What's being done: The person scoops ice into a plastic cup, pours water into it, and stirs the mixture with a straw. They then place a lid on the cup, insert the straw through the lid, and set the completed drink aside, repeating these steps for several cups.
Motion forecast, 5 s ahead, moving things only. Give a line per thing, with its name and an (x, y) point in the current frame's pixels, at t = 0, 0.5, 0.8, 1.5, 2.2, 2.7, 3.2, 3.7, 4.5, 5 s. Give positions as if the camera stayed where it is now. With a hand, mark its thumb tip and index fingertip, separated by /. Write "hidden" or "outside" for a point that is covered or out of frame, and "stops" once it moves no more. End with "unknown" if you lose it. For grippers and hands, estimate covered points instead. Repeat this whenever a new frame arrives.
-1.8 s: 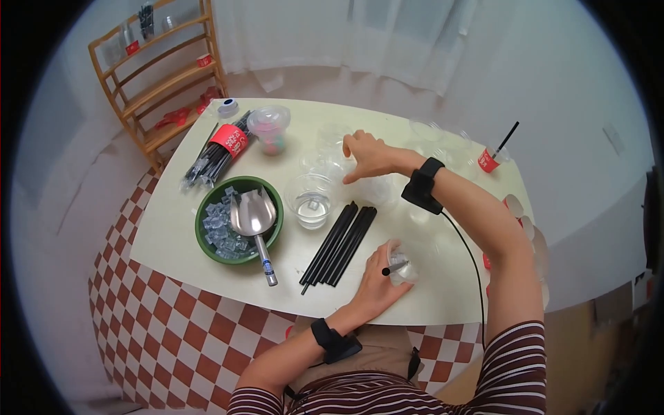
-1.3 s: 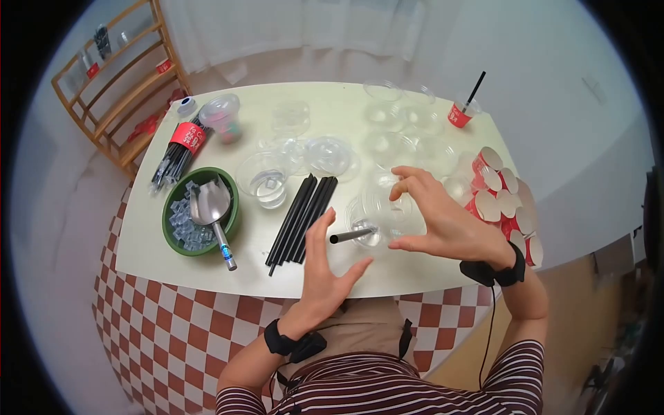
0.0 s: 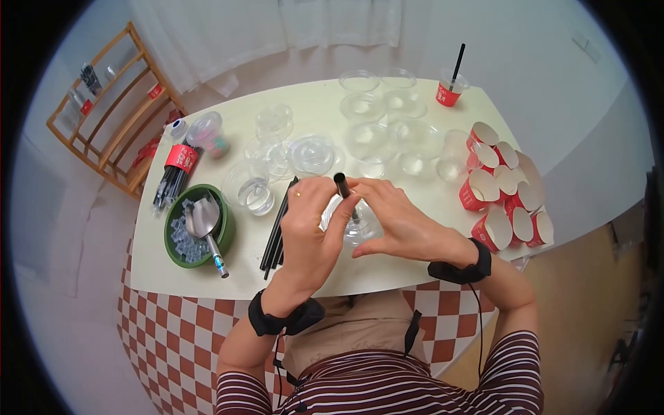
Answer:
clear plastic cup: (353, 224) (355, 220) (355, 218) (363, 234) (485, 118) (475, 151) (472, 194) (467, 216) (463, 231) (460, 234)
black straw: (347, 196) (352, 198) (353, 195) (361, 213) (522, 79) (504, 99) (496, 143) (482, 176) (494, 206) (496, 210)
clear plastic lid: (349, 218) (354, 213) (354, 212) (366, 226) (502, 102) (491, 134) (485, 183) (478, 210) (473, 225) (470, 228)
red paper cup sleeve: (493, 230) (493, 230) (493, 230) (493, 230) (493, 230) (493, 230) (498, 230) (469, 246) (453, 241) (447, 243)
left hand: (352, 203)/(348, 187) (336, 220)/(333, 188) (333, 216)/(329, 186) (347, 223)/(345, 195) (378, 241)/(368, 207) (431, 216)/(411, 151) (491, 221)/(473, 170) (483, 245)/(471, 194) (470, 258)/(466, 213) (466, 264)/(458, 212)
right hand: (356, 254)/(349, 184) (350, 249)/(356, 186) (352, 250)/(361, 183) (361, 263)/(365, 208) (486, 114)/(500, 90) (476, 152)/(481, 112) (497, 252)/(504, 234) (475, 265)/(481, 257) (462, 254)/(477, 199) (463, 263)/(469, 198)

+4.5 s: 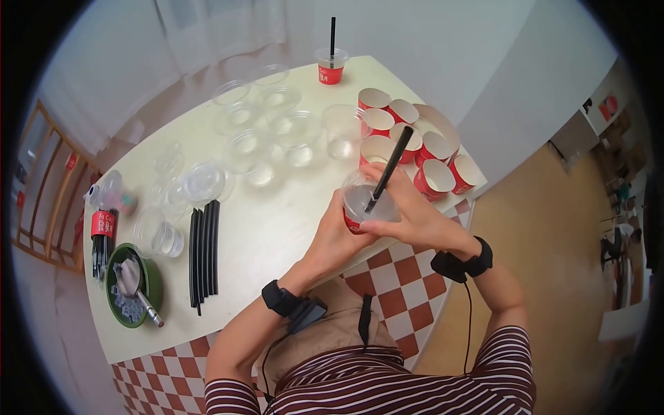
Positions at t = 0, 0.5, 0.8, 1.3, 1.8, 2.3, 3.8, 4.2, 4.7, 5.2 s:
clear plastic cup: (366, 205) (362, 210) (356, 206) (351, 53) (345, 87) stops
black straw: (389, 169) (388, 173) (386, 173) (373, 15) (350, 57) (349, 56) stops
clear plastic lid: (371, 197) (367, 201) (361, 199) (356, 42) (346, 76) stops
red paper cup sleeve: (355, 221) (347, 225) (342, 223) (347, 61) (343, 95) stops
clear plastic cup: (344, 132) (344, 132) (344, 132) (344, 132) (344, 132) (344, 132) (344, 132) (344, 132) (347, 136) (326, 208)
left hand: (380, 231)/(362, 186) (376, 240)/(351, 189) (371, 241)/(345, 179) (337, 245)/(323, 203) (336, 246)/(328, 208) (336, 245)/(327, 208) outside (332, 401)/(368, 385) (298, 327)/(316, 298) (284, 302)/(232, 247)
right hand: (363, 232)/(365, 169) (362, 243)/(352, 172) (356, 244)/(341, 171) (336, 43)/(360, 24) (327, 85)/(346, 66) (328, 82)/(342, 56) (280, 200)/(246, 159) (324, 176)/(312, 163) (352, 141)/(352, 135) (311, 193)/(299, 189)

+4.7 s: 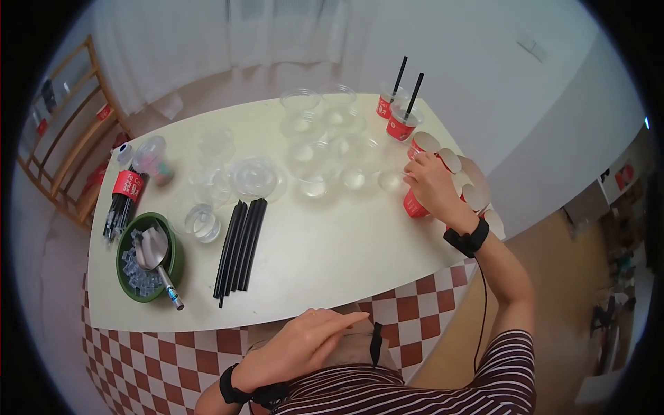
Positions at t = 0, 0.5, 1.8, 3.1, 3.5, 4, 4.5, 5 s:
clear plastic cup: (398, 171) (392, 229) (175, 323) (200, 309) stops
metal ice scoop: (154, 255) (154, 255) (141, 233) (158, 233) (155, 245) (153, 245) (140, 244) (144, 261)
left hand: (340, 336)/(365, 311) (338, 310)/(301, 249) (173, 346)/(134, 321) (192, 341)/(139, 302) (193, 341)/(152, 306) stops
right hand: (408, 178)/(409, 173) (389, 217)/(384, 211) (119, 224)/(127, 226) (158, 215)/(159, 215) (157, 222)/(159, 223) (168, 239)/(168, 234) (154, 244)/(152, 234) (158, 247)/(157, 244)

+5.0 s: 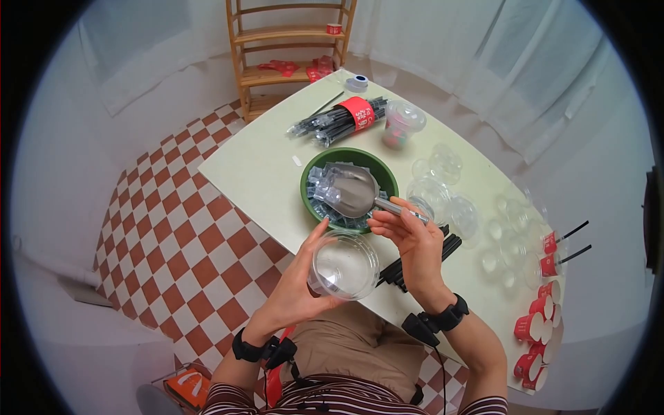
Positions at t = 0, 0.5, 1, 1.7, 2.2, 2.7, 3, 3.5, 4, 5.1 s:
clear plastic cup: (342, 267) (330, 262) (308, 240) (318, 240) (286, 258) (307, 273) (311, 276) (365, 316) (428, 323) (478, 297)
metal ice scoop: (356, 194) (366, 195) (381, 197) (386, 201) (345, 205) (363, 189) (354, 191) stops
left hand: (345, 300)/(335, 240) (339, 297)/(319, 231) (325, 270)/(294, 219) (333, 271)/(303, 215) (309, 288)/(272, 229) (334, 310)/(290, 238) (338, 314)/(296, 241) (379, 352)/(363, 275) (425, 355)/(434, 290) (434, 251)/(405, 209)
right hand: (406, 209)/(391, 199) (417, 219)/(399, 210) (439, 228)/(419, 215) (445, 248)/(433, 219) (364, 255)/(357, 235) (386, 227)/(385, 206) (402, 227)/(382, 210) (414, 246)/(378, 250) (456, 286)/(437, 276) (460, 317)/(499, 293)

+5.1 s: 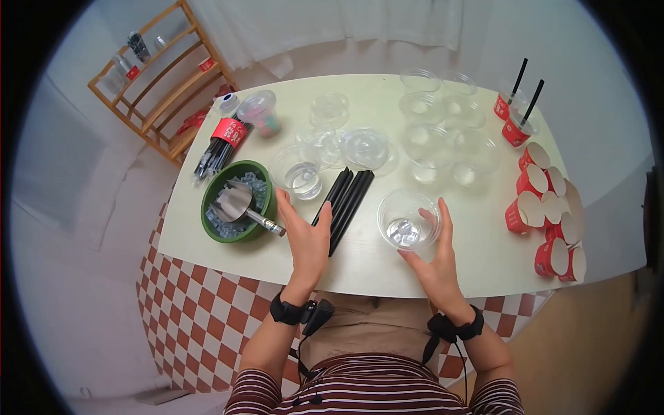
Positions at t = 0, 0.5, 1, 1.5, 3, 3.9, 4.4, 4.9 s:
clear plastic cup of water: (300, 173) (299, 171) (324, 199) (345, 228) (351, 228) stops
left hand: (328, 205)/(279, 187) (320, 178)/(284, 167) (347, 220)/(305, 185) (354, 261)/(322, 206) (354, 259)/(333, 204) stops
right hand: (403, 253)/(440, 202) (420, 270)/(452, 229) (364, 296)/(379, 241) (347, 302)/(373, 241) (348, 302)/(374, 240) unknown

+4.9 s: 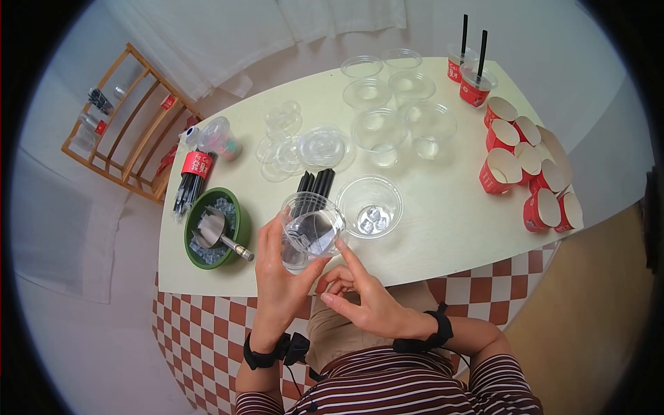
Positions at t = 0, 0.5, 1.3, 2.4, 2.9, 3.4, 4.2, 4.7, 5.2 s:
clear plastic cup of water: (311, 229) (312, 229) (308, 228) (262, 191) stops
clear plastic lid: (323, 147) (323, 147) (323, 147) (323, 147) (317, 143) (297, 127) (367, 206) (372, 201) (435, 191)
left hand: (320, 257)/(288, 208) (321, 257)/(289, 208) (325, 254)/(288, 213) (282, 194)/(247, 188) (284, 208)/(250, 199) (284, 218)/(251, 209) (319, 244)/(283, 213) (338, 237)/(316, 204) (320, 236)/(307, 227)

